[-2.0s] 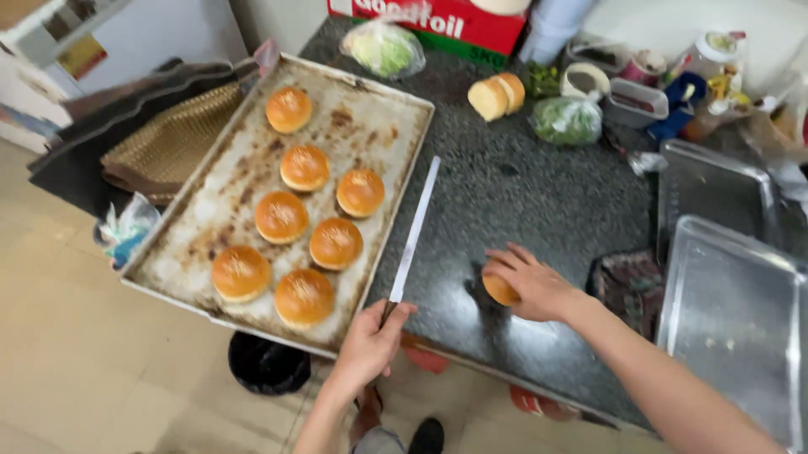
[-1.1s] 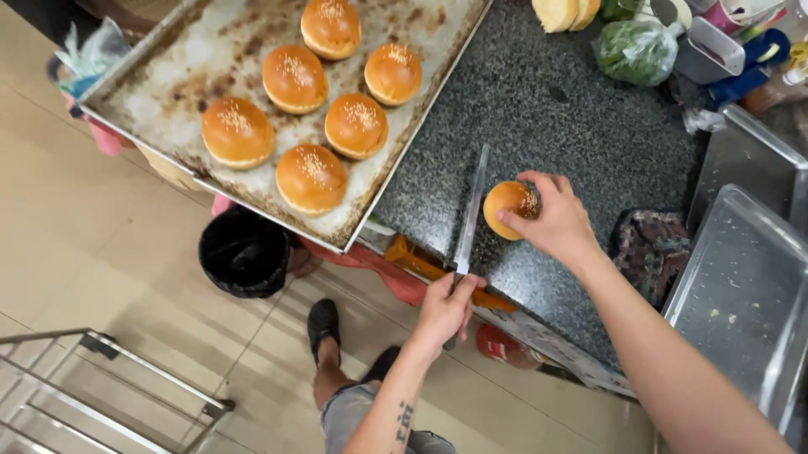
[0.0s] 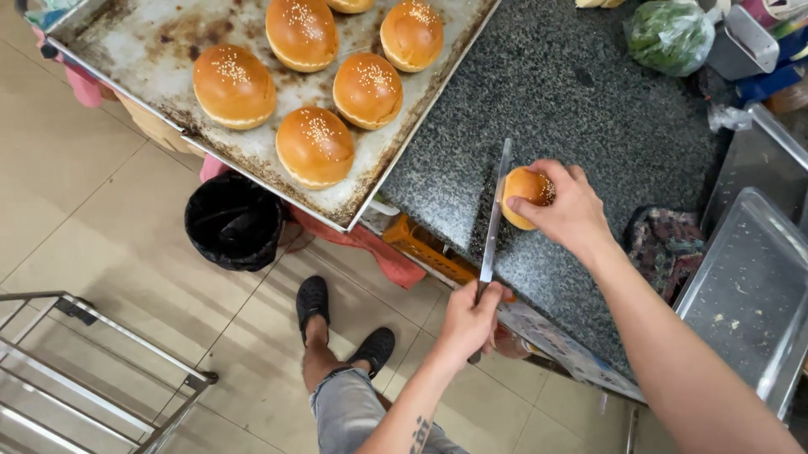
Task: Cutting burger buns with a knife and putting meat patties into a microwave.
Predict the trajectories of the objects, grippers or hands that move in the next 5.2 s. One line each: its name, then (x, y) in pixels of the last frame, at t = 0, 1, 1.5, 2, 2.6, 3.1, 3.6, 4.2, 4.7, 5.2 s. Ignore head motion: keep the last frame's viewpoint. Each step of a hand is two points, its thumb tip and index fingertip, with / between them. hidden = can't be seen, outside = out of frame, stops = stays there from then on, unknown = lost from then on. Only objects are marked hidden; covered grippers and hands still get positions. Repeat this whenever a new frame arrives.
long bread knife: (491, 246) (503, 246) (507, 256) (511, 286) (512, 282) (512, 279) (475, 294) (398, 207) (343, 135) (350, 108)
sesame burger bun: (528, 197) (531, 204) (535, 209) (542, 215) (542, 216) (543, 224) (543, 223) (549, 199) (470, 99) (409, 111)
left hand: (497, 284)/(508, 296) (511, 281)/(521, 293) (516, 295)/(524, 304) (521, 319)/(526, 330) (520, 315)/(520, 329) (518, 311)/(515, 327) (469, 339)/(471, 349) (400, 258)/(410, 265) (359, 175)/(370, 184) (360, 144)/(372, 155)
right hand: (512, 208)/(533, 170) (511, 206)/(535, 176) (512, 210)/(535, 182) (513, 214)/(537, 188) (511, 218)/(535, 193) (511, 221)/(535, 198) (515, 221)/(538, 200) (508, 219)/(541, 167) (453, 133)/(482, 68) (408, 109)/(427, 54)

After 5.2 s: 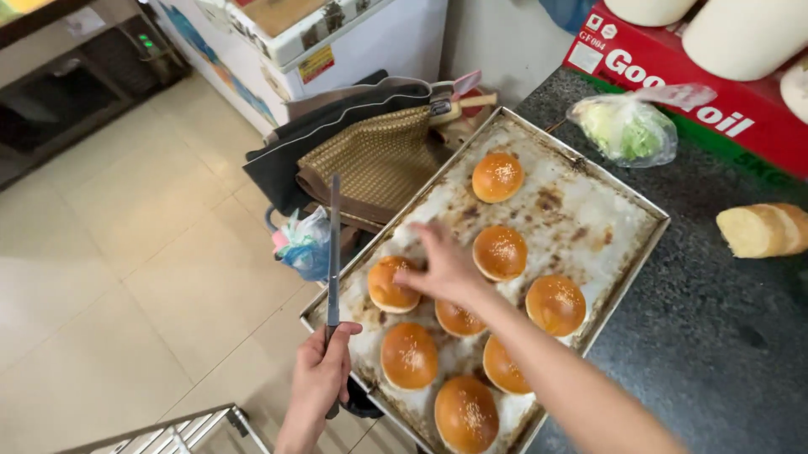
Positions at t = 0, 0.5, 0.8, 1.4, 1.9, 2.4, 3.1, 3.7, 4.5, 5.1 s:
long bread knife: (333, 290) (338, 274) (346, 276) (409, 312) (396, 363) (385, 367) (395, 368) (392, 413) (404, 419) (411, 451)
sesame burger bun: (395, 284) (111, 184) stops
sesame burger bun: (497, 177) (465, 183) (473, 187) (537, 353) (463, 348) (410, 352) (420, 343) (432, 347) (433, 357) (438, 360)
left hand: (341, 328)/(358, 333) (347, 317)/(360, 331) (352, 328)/(366, 337) (391, 373)/(401, 387) (386, 414)/(400, 428) (382, 416)/(399, 431) (395, 417)/(414, 433) outside outside outside
right hand: (395, 280)/(414, 221) (459, 210)/(471, 150) (464, 214)/(483, 159) (514, 365)/(557, 323) (474, 361)/(519, 325) (405, 365)/(420, 311) (409, 353)/(435, 303) (427, 359)/(446, 308) (426, 361)/(447, 318) (431, 362)/(455, 324)

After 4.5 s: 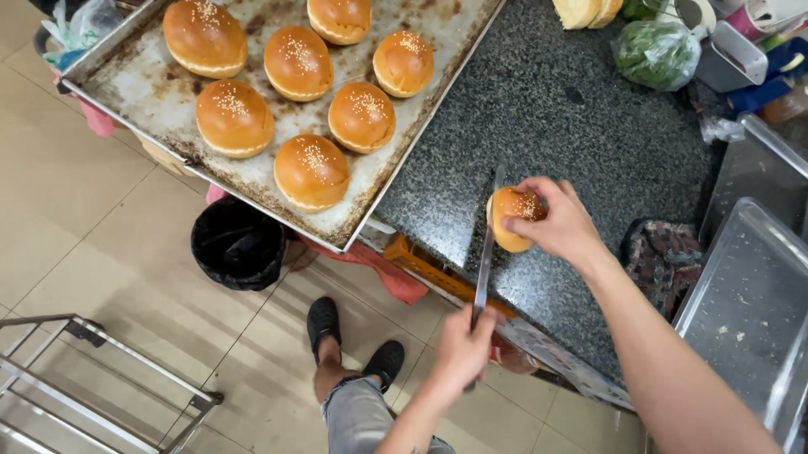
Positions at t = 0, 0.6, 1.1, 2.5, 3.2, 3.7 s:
long bread knife: (484, 271) (490, 296) (497, 287) (508, 279) (421, 300) (310, 251)
sesame burger bun: (515, 218) (520, 222) (521, 225) (540, 221) (522, 235) (411, 157)
left hand: (491, 309)/(500, 324) (498, 322)/(506, 338) (505, 316)/(510, 330) (502, 316)/(502, 330) (377, 342)/(391, 347) (298, 300)/(314, 298)
right hand: (506, 223)/(521, 189) (507, 225)/(525, 195) (505, 230)/(523, 201) (517, 220)/(537, 198) (488, 247)/(525, 193) (399, 181)/(426, 120)

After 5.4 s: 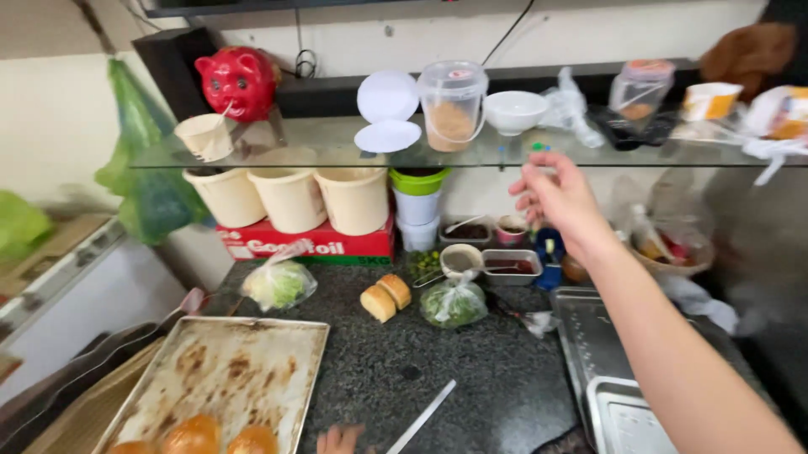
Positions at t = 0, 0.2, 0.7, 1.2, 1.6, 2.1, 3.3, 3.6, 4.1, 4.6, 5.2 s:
right hand: (530, 170)/(531, 160) (513, 174)/(504, 170) (486, 197)/(481, 196) (486, 119)/(484, 126) (397, 114)/(397, 127) (250, 181)/(260, 192) outside outside outside outside (14, 295)/(14, 284)

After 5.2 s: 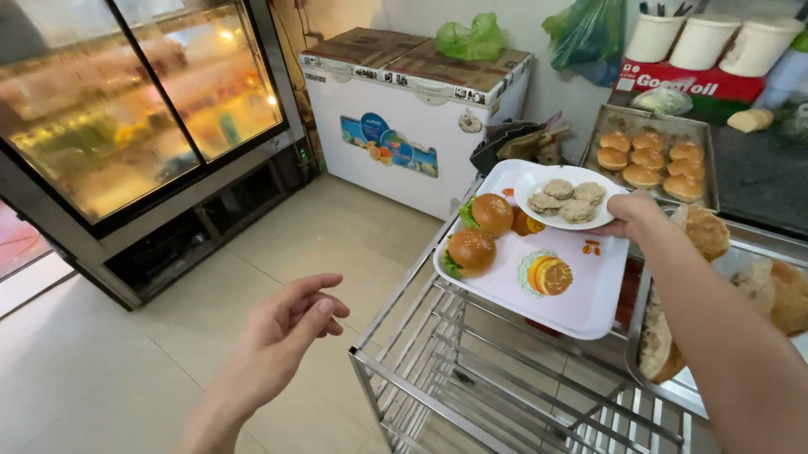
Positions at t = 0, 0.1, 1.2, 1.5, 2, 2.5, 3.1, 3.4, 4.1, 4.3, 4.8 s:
white plate of meat patties: (571, 198) (584, 200) (105, 223) outside outside outside outside outside outside outside outside
left hand: (325, 307)/(337, 284) (332, 302)/(344, 279) (24, 319)/(46, 299) outside outside outside outside outside outside outside outside
right hand: (605, 208)/(596, 198) (619, 208)/(613, 201) (227, 200)/(230, 198) (92, 262)/(95, 259) (64, 235)/(72, 233) (24, 220)/(32, 219) outside outside (60, 118)/(69, 119) (70, 103)/(78, 106) (42, 22)/(46, 24)

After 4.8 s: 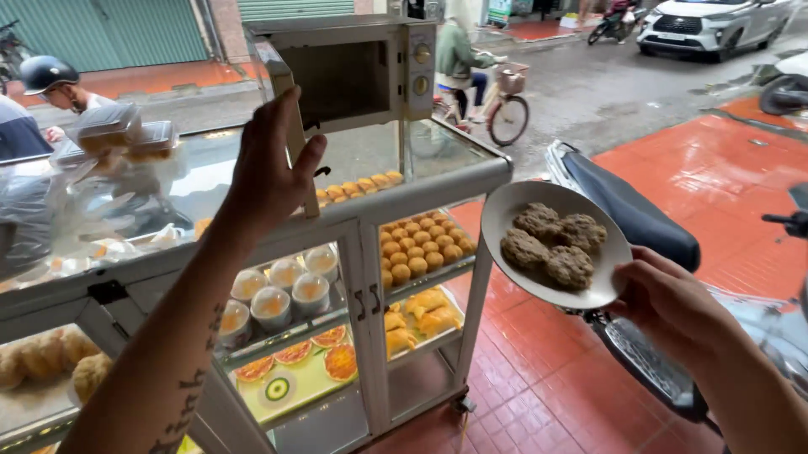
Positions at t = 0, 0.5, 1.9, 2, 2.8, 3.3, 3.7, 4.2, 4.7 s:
white plate of meat patties: (555, 243) (390, 82) (386, 21) (386, 21) hidden hidden hidden hidden hidden
microwave door: (285, 126) (280, 81) (349, 61) (376, 44) (393, 28) (384, 35) (379, 41) (360, 49) (322, 71)
left hand: (325, 143)/(296, 90) (276, 86)/(262, 53) (377, 77)/(342, 59) (398, 74)/(367, 46) (433, 56)/(407, 16) (429, 56)/(403, 17) (423, 54)/(398, 13) (424, 94)/(396, 9) (391, 100)/(381, 14)
right hand: (627, 268)/(616, 263) (435, 135)/(430, 131) (397, 83)/(400, 107) (425, 66)/(429, 93) (414, 51)/(433, 71) (411, 94)/(426, 121) (407, 92)/(414, 118) (417, 129)/(438, 141) (438, 159)/(440, 152)

